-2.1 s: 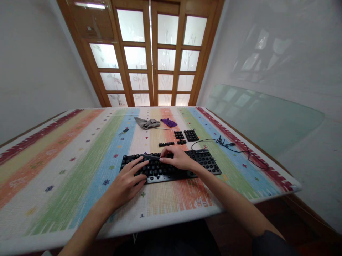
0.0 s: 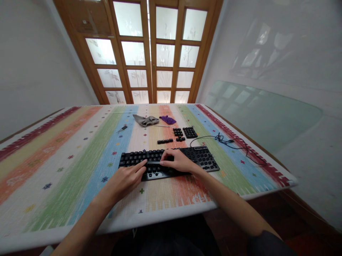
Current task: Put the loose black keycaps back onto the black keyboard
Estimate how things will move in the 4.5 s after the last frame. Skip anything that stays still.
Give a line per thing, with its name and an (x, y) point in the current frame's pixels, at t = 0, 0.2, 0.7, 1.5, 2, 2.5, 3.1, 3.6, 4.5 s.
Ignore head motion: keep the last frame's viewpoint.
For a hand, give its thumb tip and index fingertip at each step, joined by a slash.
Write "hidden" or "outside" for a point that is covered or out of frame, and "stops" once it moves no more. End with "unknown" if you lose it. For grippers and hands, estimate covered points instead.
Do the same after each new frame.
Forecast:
long black spacebar keycap: (153, 164) (154, 164) (152, 168) (151, 171) (151, 170) (149, 170) (149, 168) (147, 170) (146, 174)
left hand: (139, 173)/(144, 173) (140, 173)/(143, 175) (139, 172)/(147, 166) (139, 174)/(145, 170) (137, 175)/(144, 170) (137, 175)/(139, 170) (136, 176)/(139, 176) stops
right hand: (160, 164)/(162, 163) (160, 164)/(162, 163) (161, 168)/(161, 167) (160, 173)/(159, 173) (160, 173)/(160, 173) (161, 172)/(160, 172) (161, 170)/(160, 171) (159, 170)/(157, 171) (157, 172)/(155, 173)

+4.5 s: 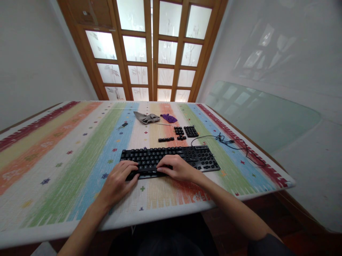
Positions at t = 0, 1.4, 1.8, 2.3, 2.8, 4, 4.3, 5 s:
long black spacebar keycap: (148, 172) (149, 172) (148, 171) (151, 170) (151, 168) (152, 166) (152, 166) (151, 169)
right hand: (158, 170)/(156, 171) (158, 170)/(157, 172) (159, 171)/(157, 171) (166, 168)/(161, 169) (166, 167)/(161, 167) (168, 164)/(167, 166) (168, 164)/(166, 167) (168, 169)/(166, 172)

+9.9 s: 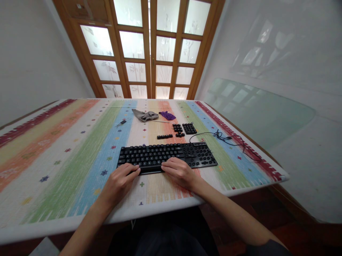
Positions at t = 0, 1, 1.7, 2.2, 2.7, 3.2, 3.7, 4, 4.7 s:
left hand: (134, 173)/(142, 172) (132, 174)/(142, 171) (133, 175)/(142, 172) (136, 174)/(143, 172) (137, 172)/(144, 170) (135, 172)/(143, 171) (138, 171)/(143, 171) (139, 171)/(143, 174) (141, 171)/(142, 175)

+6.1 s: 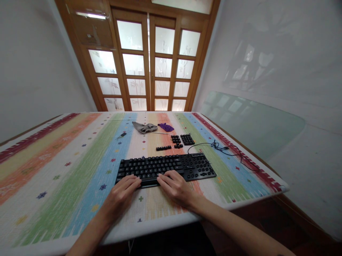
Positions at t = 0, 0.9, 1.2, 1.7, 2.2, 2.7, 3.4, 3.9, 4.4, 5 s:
left hand: (133, 187)/(143, 183) (138, 186)/(144, 184) (139, 185)/(145, 182) (138, 185)/(145, 184) (140, 186)/(145, 186) (137, 184)/(145, 182) (136, 184)/(145, 181) (138, 186)/(146, 185) (144, 189)/(148, 184) (148, 190)/(151, 182)
right hand: (162, 184)/(156, 182) (161, 182)/(157, 182) (160, 183)/(156, 180) (161, 184)/(157, 184) (159, 182)/(155, 181) (158, 182)/(153, 180) (157, 181)/(154, 180) (159, 182)/(155, 184) (157, 184)/(155, 185) (155, 186)/(156, 186)

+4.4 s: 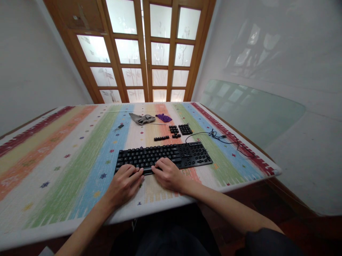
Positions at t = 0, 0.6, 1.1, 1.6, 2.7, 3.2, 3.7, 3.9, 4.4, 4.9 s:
small black keycap: (156, 139) (156, 139) (156, 139) (156, 139) (156, 139) (155, 139) (155, 139) (156, 143) (166, 158) (165, 164)
left hand: (142, 176)/(146, 172) (146, 177)/(149, 170) (143, 175)/(147, 171) (141, 174)/(145, 169) (159, 185)/(157, 165) (159, 186)/(158, 166) (161, 188)/(160, 168) (161, 187)/(161, 169) (159, 173)/(160, 160) (163, 169)/(164, 164)
right hand: (155, 172)/(153, 172) (153, 173)/(154, 174) (156, 172)/(154, 172) (167, 165)/(163, 165) (166, 149)/(164, 150) (157, 140)/(155, 140) (156, 140)/(155, 140) (158, 143)/(157, 143) (166, 161)/(166, 159) (167, 167)/(166, 165)

